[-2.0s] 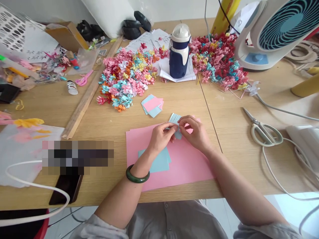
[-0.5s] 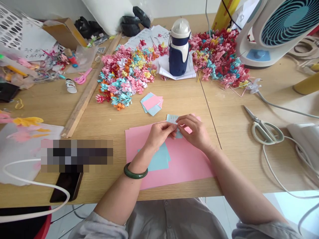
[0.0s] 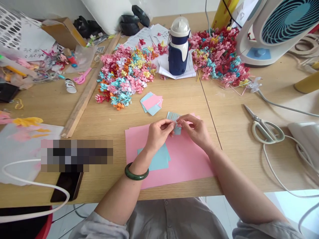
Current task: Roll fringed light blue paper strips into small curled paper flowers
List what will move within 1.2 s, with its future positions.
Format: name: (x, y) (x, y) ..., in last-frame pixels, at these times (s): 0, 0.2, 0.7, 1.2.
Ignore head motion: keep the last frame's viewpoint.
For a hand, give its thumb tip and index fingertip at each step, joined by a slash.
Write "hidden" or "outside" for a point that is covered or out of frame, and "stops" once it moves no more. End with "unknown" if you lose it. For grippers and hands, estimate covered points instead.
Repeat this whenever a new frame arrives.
right hand: (180, 120)/(178, 124) (176, 125)/(177, 126) (179, 121)/(179, 125) (178, 121)/(179, 128)

